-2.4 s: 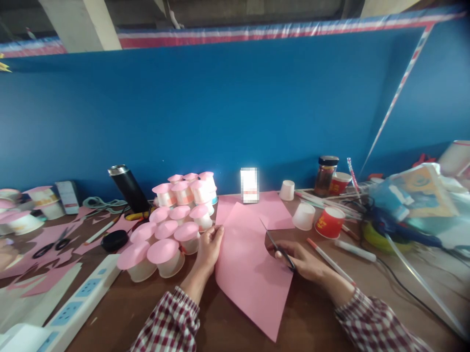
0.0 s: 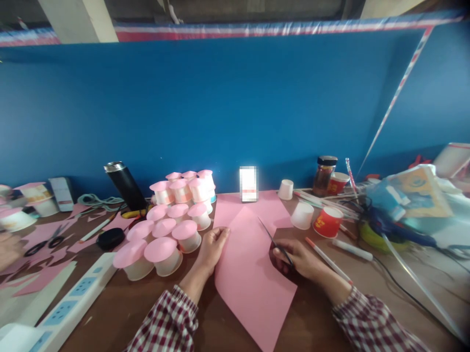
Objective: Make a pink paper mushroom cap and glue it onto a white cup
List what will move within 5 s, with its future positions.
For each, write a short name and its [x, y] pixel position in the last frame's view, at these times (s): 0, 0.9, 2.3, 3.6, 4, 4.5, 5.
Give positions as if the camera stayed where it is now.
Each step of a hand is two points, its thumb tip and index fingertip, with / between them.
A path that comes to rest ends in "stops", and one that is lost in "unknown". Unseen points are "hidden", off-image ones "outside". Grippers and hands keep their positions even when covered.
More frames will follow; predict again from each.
pink paper sheet with curved notch: [253, 273] [252, 279] [248, 284] [242, 293] [240, 295] [239, 297] [237, 300]
left hand: [231, 229]/[233, 231] [234, 232]/[236, 236] [235, 233]/[237, 238] [237, 236]/[238, 241] [238, 238]/[238, 245] [240, 241]/[241, 248] [239, 242]/[239, 249]
right hand: [273, 249]/[278, 262] [275, 250]/[276, 261] [277, 253]/[281, 262] [276, 255]/[281, 264] [278, 257]/[276, 262] stops

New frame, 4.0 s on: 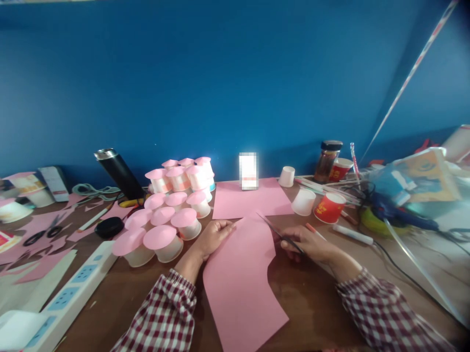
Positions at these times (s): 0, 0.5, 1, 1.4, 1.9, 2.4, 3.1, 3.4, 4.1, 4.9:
black-handled scissors: [281, 235] [281, 238] [281, 239] [281, 241] [280, 242] [287, 224] [289, 227] [292, 225] [293, 228] [287, 230]
pink paper sheet with curved notch: [242, 279] [240, 281] [238, 284] [236, 285] [236, 287] [238, 288] [253, 278] [252, 265] [251, 261] [242, 264]
left hand: [238, 225]/[239, 232] [241, 228]/[242, 235] [240, 228]/[240, 235] [242, 231]/[241, 239] [242, 232]/[242, 239] [251, 232]/[249, 238] [274, 229]/[270, 212] [287, 303]/[282, 290] [257, 262]/[254, 259] [255, 254]/[254, 252]
right hand: [279, 243]/[277, 247] [279, 245]/[283, 252] [280, 246]/[277, 252] [280, 249]/[282, 256] [280, 250]/[283, 257] [281, 229]/[275, 228] [281, 230]/[277, 225] [283, 226]/[280, 223] [284, 230]/[275, 222] [278, 234]/[275, 227]

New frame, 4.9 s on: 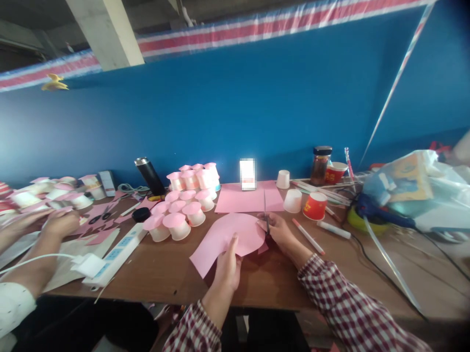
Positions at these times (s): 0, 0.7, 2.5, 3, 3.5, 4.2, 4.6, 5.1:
pink paper sheet with curved notch: [226, 240] [238, 210] [233, 202] hidden hidden [234, 195] stops
left hand: [238, 234]/[239, 234] [248, 222]/[243, 219] [247, 207]/[249, 218] unknown
right hand: [257, 221]/[258, 217] [262, 214]/[263, 211] [255, 217]/[254, 216] [256, 217]/[255, 218] [256, 217]/[255, 220] [258, 217]/[259, 221] [260, 217]/[261, 223] [260, 219]/[263, 227]

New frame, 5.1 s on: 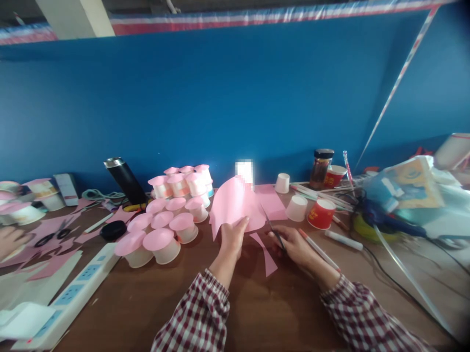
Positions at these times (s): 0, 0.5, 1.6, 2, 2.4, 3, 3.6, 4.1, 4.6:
black-handled scissors: [273, 231] [272, 233] [273, 233] [272, 234] [273, 236] [274, 238] [272, 240] [270, 237] [266, 240]
pink paper sheet with curved notch: [235, 204] [233, 206] [240, 207] [239, 206] [241, 208] [243, 209] [244, 212] [248, 211] [252, 211]
left hand: [250, 216]/[247, 221] [247, 219]/[243, 221] [249, 226]/[245, 224] [248, 227]/[243, 224] [250, 231]/[245, 227] [249, 232]/[244, 230] [247, 236]/[241, 232] [233, 212]/[234, 214] [252, 224]/[244, 217]
right hand: [268, 235]/[272, 244] [267, 239]/[271, 248] [270, 238]/[269, 246] [270, 240]/[270, 248] [270, 241]/[269, 249] [270, 243]/[269, 249] [270, 246]/[271, 254] [263, 239]/[268, 249] [261, 241]/[262, 249]

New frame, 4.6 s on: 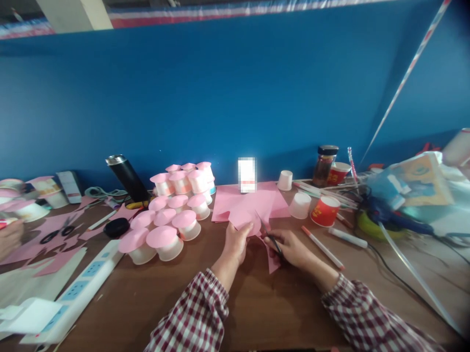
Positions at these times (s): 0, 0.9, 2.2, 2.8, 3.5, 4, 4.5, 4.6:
pink paper sheet with curved notch: [256, 208] [261, 207] [267, 212] [269, 213] [270, 218] [266, 212] [263, 207] [264, 206]
left hand: [255, 221]/[247, 215] [259, 226]/[248, 216] [257, 229]/[251, 214] [258, 232]/[254, 220] [259, 239]/[262, 223] [258, 238]/[259, 220] [255, 234]/[255, 219] [255, 229]/[256, 220]
right hand: [264, 238]/[266, 246] [268, 237]/[271, 246] [272, 241]/[276, 250] [273, 243]/[273, 249] [274, 244]/[275, 252] [274, 243]/[275, 251] stops

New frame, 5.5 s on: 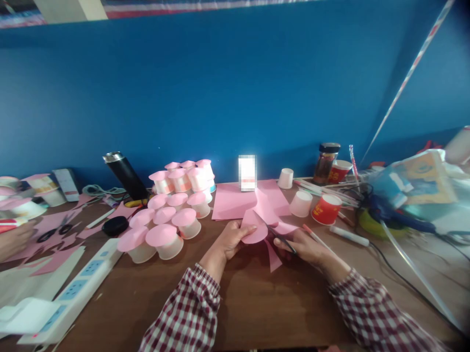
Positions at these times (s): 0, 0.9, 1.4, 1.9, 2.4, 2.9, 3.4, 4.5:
black-handled scissors: [275, 233] [275, 236] [272, 240] [287, 221] [279, 222] [264, 229] [250, 228] [253, 216]
pink paper sheet with curved notch: [268, 211] [272, 213] [279, 224] stops
teardrop-shaped pink paper cutout: [253, 227] [253, 232] [248, 240] [232, 244] [232, 249] [231, 251] [224, 246] [233, 245]
left hand: [259, 226]/[261, 225] [258, 231]/[260, 231] [253, 235]/[251, 238] [229, 243]/[223, 231] [226, 265]/[226, 253] [238, 275]/[235, 258] [251, 231]/[259, 226] [236, 240]/[226, 226]
right hand: [274, 241]/[279, 250] [274, 243]/[281, 255] [270, 246]/[266, 247] [279, 221]/[280, 218] [276, 231]/[277, 221] [265, 244]/[264, 232] [258, 252]/[252, 236] [256, 229]/[255, 216]

